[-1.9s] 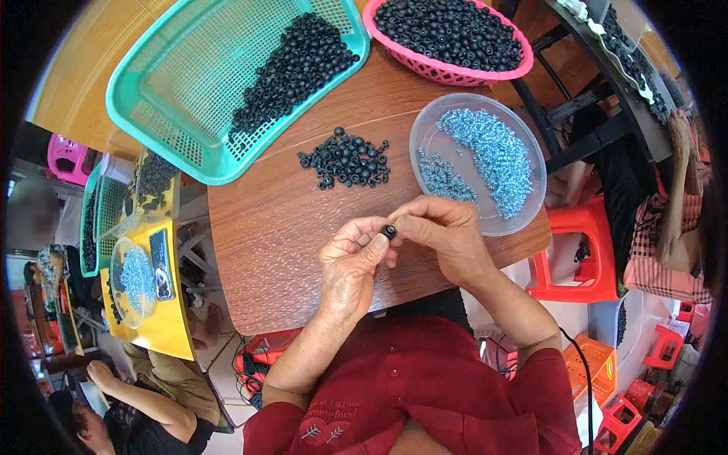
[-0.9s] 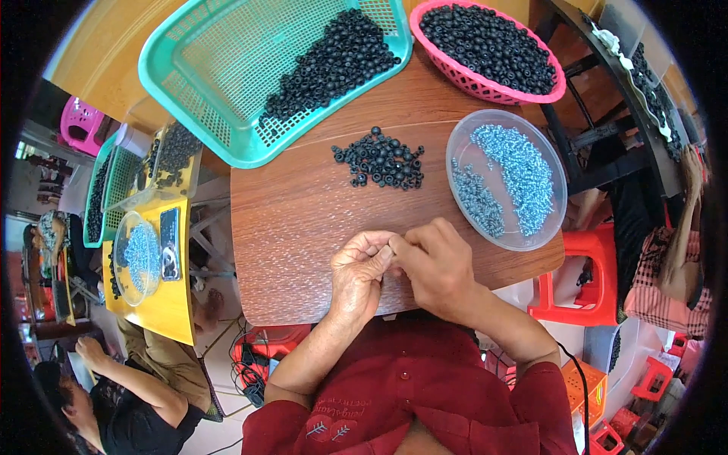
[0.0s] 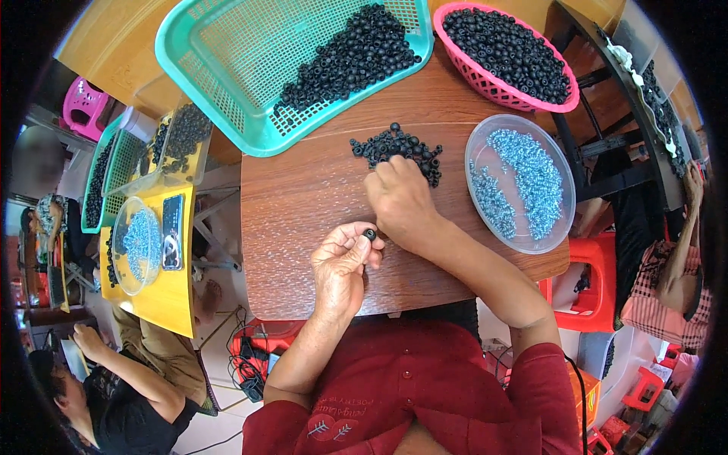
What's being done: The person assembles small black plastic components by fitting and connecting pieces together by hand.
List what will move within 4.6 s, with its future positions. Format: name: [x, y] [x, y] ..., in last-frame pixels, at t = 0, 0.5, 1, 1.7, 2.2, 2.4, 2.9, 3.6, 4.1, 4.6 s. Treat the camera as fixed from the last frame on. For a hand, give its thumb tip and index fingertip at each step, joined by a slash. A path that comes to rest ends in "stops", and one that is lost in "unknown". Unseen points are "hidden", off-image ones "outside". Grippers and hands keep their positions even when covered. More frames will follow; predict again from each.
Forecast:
black plastic bead: [370, 234] [392, 233] [405, 237] [412, 244] [418, 241] [420, 240] [427, 236] [418, 242] [496, 159] [511, 92]
small black plastic ring: hidden [406, 222] [414, 236] hidden hidden hidden hidden hidden hidden hidden
left hand: [364, 237]/[369, 229] [388, 238]/[389, 227] [401, 242]/[402, 230] [408, 249]/[407, 235] [414, 249]/[415, 242] [413, 244]/[414, 237] [407, 230]/[419, 235] [407, 241]/[414, 243] [373, 212]/[371, 203] [383, 186]/[371, 178]
right hand: [373, 202]/[375, 196] [409, 230]/[404, 218] [417, 244]/[415, 228] [423, 247]/[420, 236] [425, 254]/[422, 237] [428, 258]/[432, 231] [423, 249]/[432, 222] [418, 253]/[422, 232] [490, 172]/[497, 152] [506, 105]/[504, 82]

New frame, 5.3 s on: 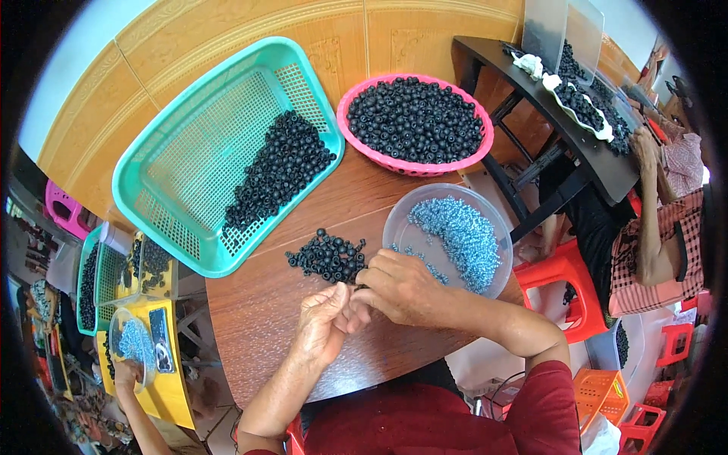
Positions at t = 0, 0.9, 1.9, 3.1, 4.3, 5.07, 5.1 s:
black plastic bead: hidden hidden hidden [363, 313] [354, 325] [344, 326] [344, 327]
left hand: [345, 290]/[357, 297] [279, 264]/[285, 248] [316, 221]/[318, 220] [351, 308]/[364, 306] [343, 323]/[352, 317] [342, 329]/[345, 320] [342, 330]/[344, 320]
right hand: [361, 298]/[366, 289] [401, 188]/[399, 176] [455, 246]/[455, 237] [418, 281]/[422, 279] [364, 327]/[367, 332] [351, 326]/[361, 334] [350, 327]/[360, 334]

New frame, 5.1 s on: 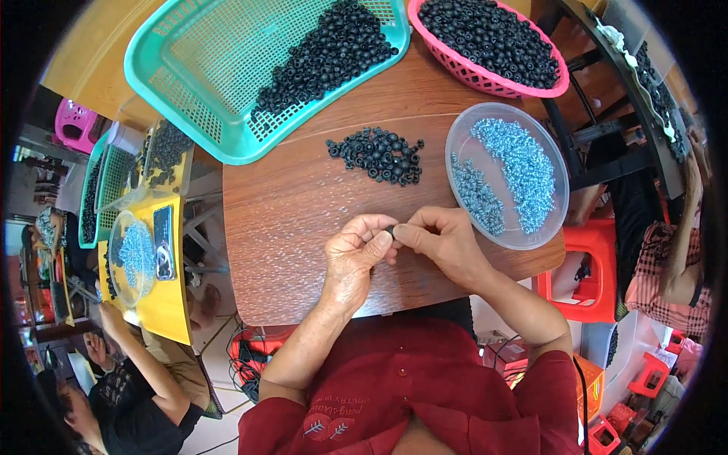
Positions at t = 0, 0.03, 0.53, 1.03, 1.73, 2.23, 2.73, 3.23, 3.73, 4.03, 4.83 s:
black plastic bead: [389, 231] [388, 232] [373, 237] [369, 236] [383, 235] [384, 233] [389, 236] [392, 237] [396, 244] [401, 245] [407, 240]
small black plastic ring: hidden hidden hidden [376, 196] [392, 226] [401, 228] [399, 233] [402, 237] hidden hidden hidden
left hand: [386, 235]/[389, 224] [385, 235]/[388, 225] [368, 239]/[375, 238] [365, 239]/[371, 235] [378, 238]/[382, 227] [378, 237]/[383, 223] [385, 240]/[388, 227] [386, 239]/[391, 228] [385, 241]/[394, 236] [393, 241]/[400, 238] [395, 235]/[399, 229]
right hand: [398, 231]/[405, 244] [397, 232]/[405, 243] [390, 189]/[388, 183] [383, 203]/[385, 195] [396, 232]/[392, 220] [408, 232]/[405, 223] [405, 240]/[402, 230] [407, 246]/[406, 234] [406, 248]/[406, 238] [410, 248]/[410, 239] [404, 252]/[409, 232]

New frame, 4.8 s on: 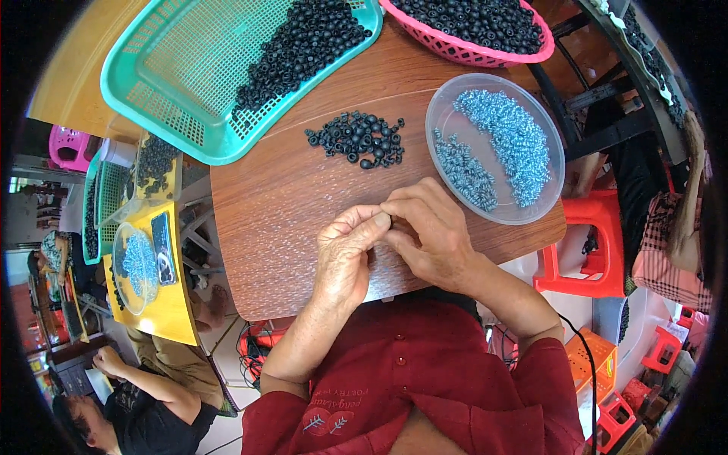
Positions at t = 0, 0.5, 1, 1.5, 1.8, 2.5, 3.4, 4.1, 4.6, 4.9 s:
black plastic bead: [390, 222] [388, 226] [398, 213] outside hidden hidden hidden hidden hidden hidden
black plastic bead: [365, 164] [365, 164] [365, 164] [369, 169] [365, 183] [381, 204] [367, 198] [386, 211] [398, 215] [404, 221]
left hand: [377, 218]/[382, 212] [382, 228]/[394, 227] [381, 216]/[387, 210] [362, 178]/[365, 162] [367, 190]/[361, 180] [370, 209]/[371, 190] [361, 200]/[372, 197] [377, 208]/[387, 209] [389, 217]/[395, 210] [401, 226]/[402, 215]
right hand: [388, 235]/[389, 213] [390, 235]/[389, 215] [401, 220]/[402, 198] outside [474, 26]/[474, 9] [391, 211]/[388, 191] [382, 242]/[374, 229] [481, 141]/[481, 134] [462, 163]/[466, 164] [420, 216]/[423, 221]

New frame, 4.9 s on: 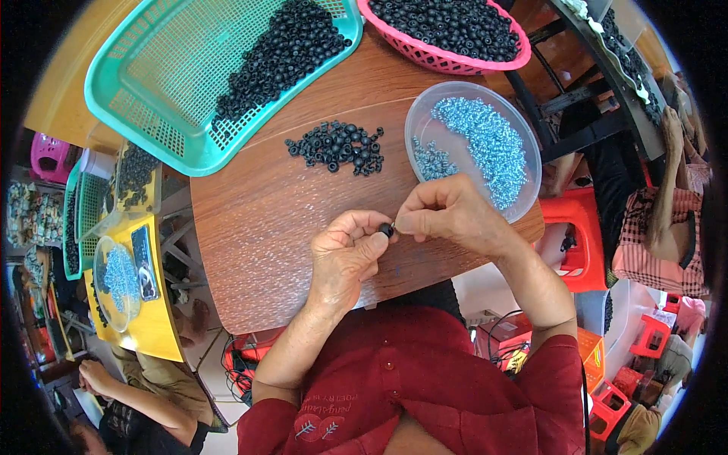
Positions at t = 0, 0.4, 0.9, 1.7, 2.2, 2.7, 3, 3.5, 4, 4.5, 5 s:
black plastic bead: [386, 230] [384, 234] [354, 215] [338, 212] [351, 216] [365, 226] [363, 226] [366, 235] [368, 237] [370, 241] [377, 250]
small black plastic ring: hidden hidden [359, 244] hidden hidden hidden hidden [379, 235] [376, 237] hidden hidden
left hand: [384, 235]/[384, 224] [385, 238]/[382, 227] [347, 218]/[359, 211] [330, 219]/[344, 209] [338, 225]/[346, 215] [357, 235]/[352, 223] [363, 231]/[351, 219] [363, 242]/[359, 222] [364, 244]/[363, 227] [366, 246]/[368, 232] [371, 257]/[372, 241]
right hand: [403, 224]/[406, 229] [395, 232]/[400, 240] [390, 223]/[389, 219] [363, 259]/[356, 235] [368, 243]/[367, 231] [374, 252]/[377, 239] [376, 247]/[379, 236] [387, 239]/[385, 229] [386, 241]/[384, 229] [386, 242]/[383, 233] [387, 254]/[376, 231]

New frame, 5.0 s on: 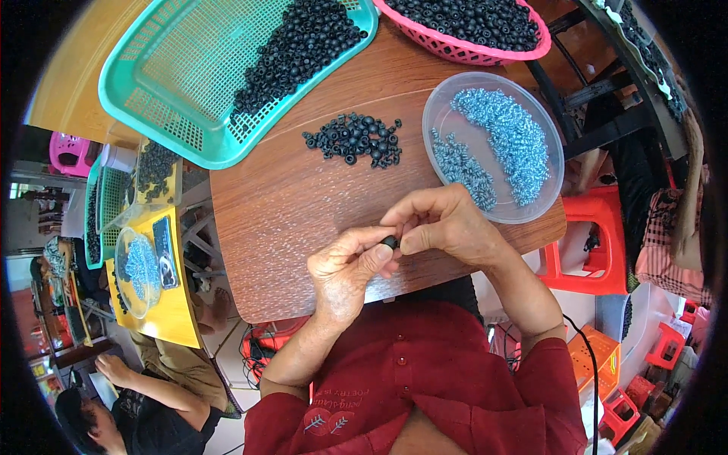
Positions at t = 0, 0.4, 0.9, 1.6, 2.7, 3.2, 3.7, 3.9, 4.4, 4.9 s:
black plastic bead: [389, 242] [393, 248] [383, 223] hidden hidden hidden hidden hidden hidden hidden
black plastic bead: hidden hidden hidden hidden [375, 214] [382, 212] [393, 222] [388, 223] [394, 228] [394, 228]
left hand: [385, 249]/[387, 233] [393, 256]/[393, 240] [379, 229]/[354, 202] [351, 173]/[350, 155] [364, 211]/[373, 201] [372, 210]/[381, 201] [388, 222]/[392, 216] [385, 223]/[387, 219] [391, 229]/[393, 223] [390, 229]/[393, 223]
right hand: [401, 247]/[390, 223] [395, 258]/[394, 243] [387, 237]/[371, 219] [504, 11]/outside [389, 217]/[384, 206] [396, 212]/[392, 206] [422, 205]/[421, 199] [504, 150]/[503, 140] [462, 109]/[458, 105] [467, 116]/[461, 111]

